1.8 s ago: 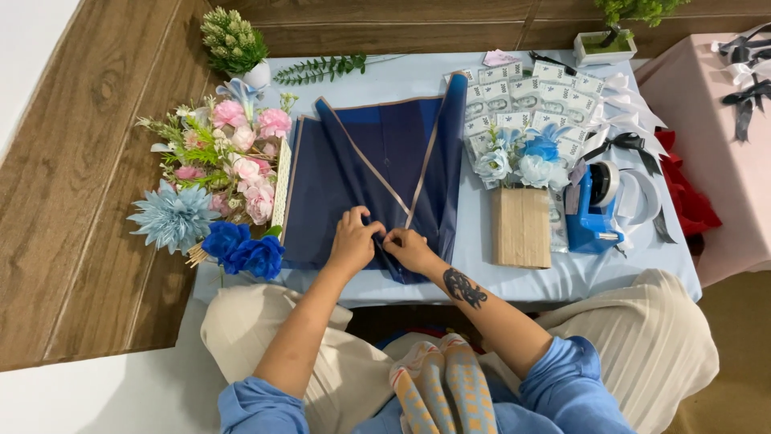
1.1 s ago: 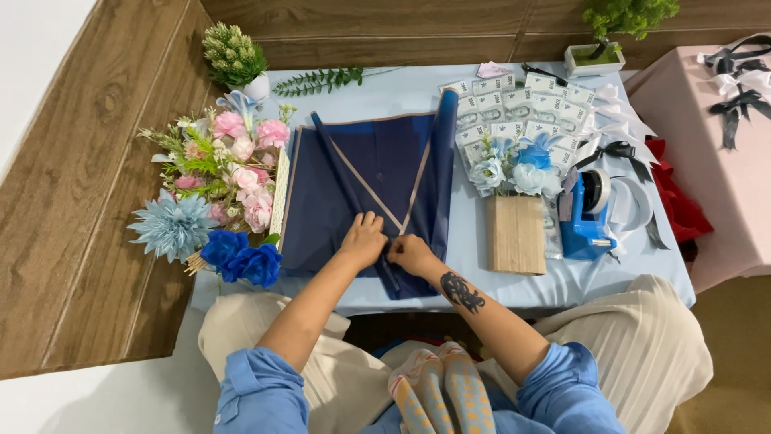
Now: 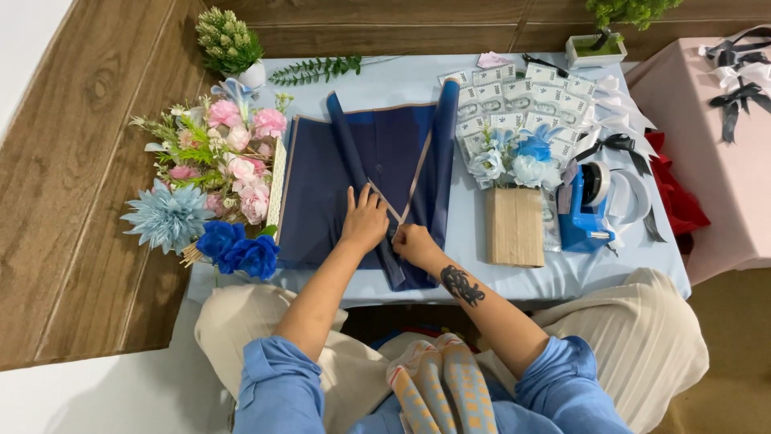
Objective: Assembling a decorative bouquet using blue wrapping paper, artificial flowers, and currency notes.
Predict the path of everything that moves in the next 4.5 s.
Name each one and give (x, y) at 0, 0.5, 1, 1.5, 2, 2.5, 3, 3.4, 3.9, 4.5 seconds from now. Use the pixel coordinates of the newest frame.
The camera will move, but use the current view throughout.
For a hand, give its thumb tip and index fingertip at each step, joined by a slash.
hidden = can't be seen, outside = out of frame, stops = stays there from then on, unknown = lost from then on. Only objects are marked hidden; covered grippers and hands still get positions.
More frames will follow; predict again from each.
left hand: (388, 215)/(385, 205) (390, 225)/(385, 206) (390, 225)/(383, 206) (378, 203)/(366, 187) (382, 184)/(368, 169) (376, 220)/(374, 198) (397, 261)/(393, 238) (393, 253)/(396, 233) (403, 264)/(396, 232) (372, 219)/(346, 197)
right hand: (395, 247)/(398, 247) (394, 247)/(395, 247) (390, 250)/(393, 250) (392, 248)/(395, 250) (393, 247)/(395, 249) (394, 246)/(394, 248) (393, 247)/(398, 248) (392, 249)/(402, 250) (396, 242)/(399, 240) (439, 218)/(444, 188)

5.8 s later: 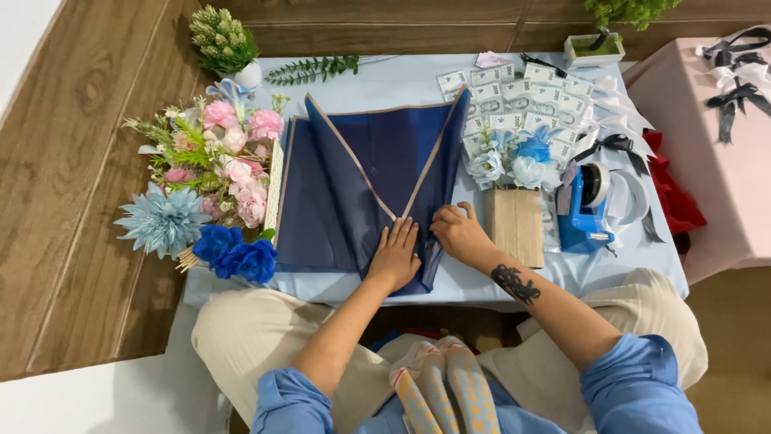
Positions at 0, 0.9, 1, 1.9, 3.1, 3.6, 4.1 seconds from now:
left hand: (415, 257)/(417, 225) (425, 272)/(418, 225) (429, 272)/(419, 226) (358, 223)/(334, 210) (355, 259)/(359, 259) (368, 251)/(369, 254) (373, 248)/(374, 249)
right hand: (434, 231)/(436, 229) (430, 242)/(434, 239) (440, 241)/(443, 236) (449, 218)/(447, 200) (452, 246)/(449, 246) (443, 242)/(447, 242) (439, 238)/(439, 239)

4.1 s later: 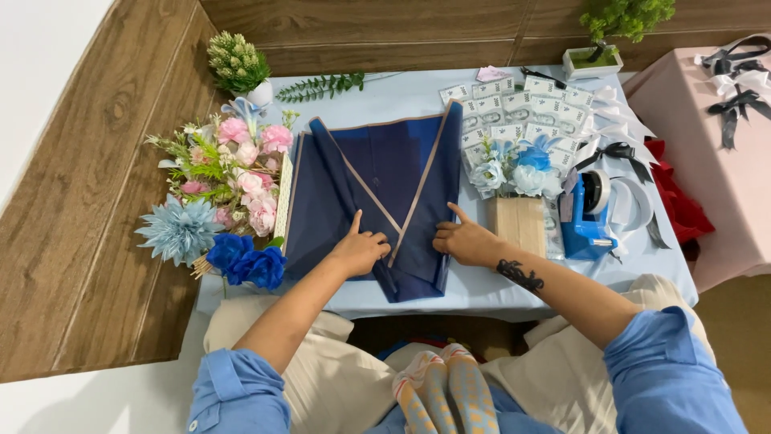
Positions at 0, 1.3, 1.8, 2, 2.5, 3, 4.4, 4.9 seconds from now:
left hand: (378, 256)/(380, 257) (384, 253)/(383, 253) (382, 254)/(385, 251) (380, 254)/(383, 252) (380, 254)/(383, 255) (383, 253)/(384, 250) (385, 259)/(390, 255) (389, 271)/(395, 252)
right hand: (443, 246)/(443, 247) (430, 247)/(432, 244) (428, 246)/(430, 244) (426, 245)/(429, 241) (424, 244)/(425, 240) (422, 246)/(423, 241) (435, 242)/(429, 242) (489, 242)/(537, 218)

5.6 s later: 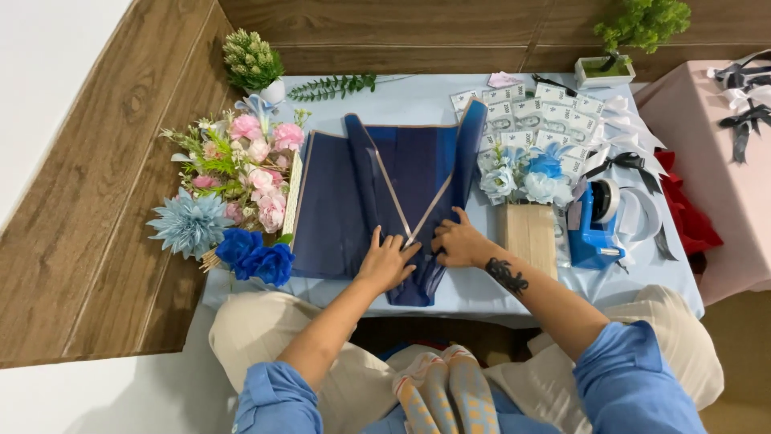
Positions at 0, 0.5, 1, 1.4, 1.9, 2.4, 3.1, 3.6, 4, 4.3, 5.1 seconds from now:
navy wrapping paper sheet with gold trim: (413, 203) (411, 203) (410, 205) (392, 206) (407, 204) (401, 203) (400, 201) (404, 202) (417, 192) (412, 187) (401, 177)
banknote bouquet with blue flowers and cardboard base: (531, 174) (531, 174) (539, 168) (467, 162) (402, 183) (409, 189) (406, 204) (412, 211) (423, 201) (419, 196) (405, 182)
left hand: (414, 268)/(418, 245) (418, 269)/(428, 248) (420, 268)/(424, 250) (421, 267)/(423, 250) (408, 259)/(410, 240) (394, 249)/(392, 229) (392, 259)/(381, 246) (419, 262)/(402, 257) (425, 250)/(402, 241) (419, 249)/(397, 237) (407, 240)/(393, 236)
right hand: (439, 254)/(438, 252) (461, 233)/(465, 228) (507, 243)/(559, 220) (454, 268)/(504, 230) (395, 270)/(434, 234) (396, 269)/(432, 238) (473, 182)/(478, 178) (423, 111)/(419, 117) (411, 102)/(414, 105) (408, 95)/(425, 94) (456, 88)/(454, 95)

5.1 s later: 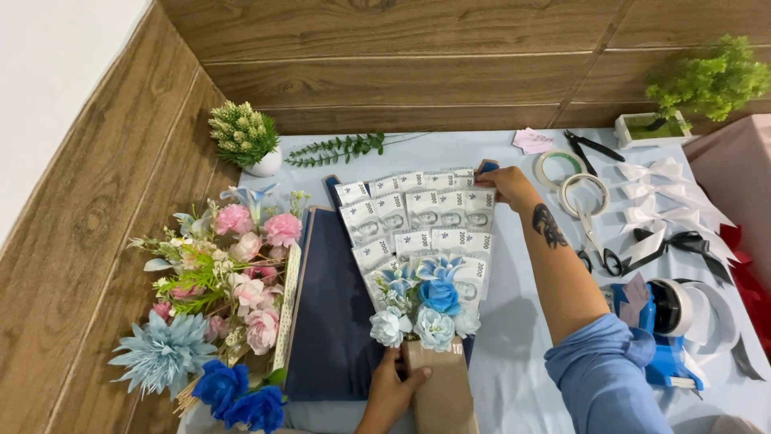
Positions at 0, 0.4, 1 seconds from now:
right hand: (482, 174)/(479, 179) (478, 185)/(489, 184) (487, 179)/(496, 189)

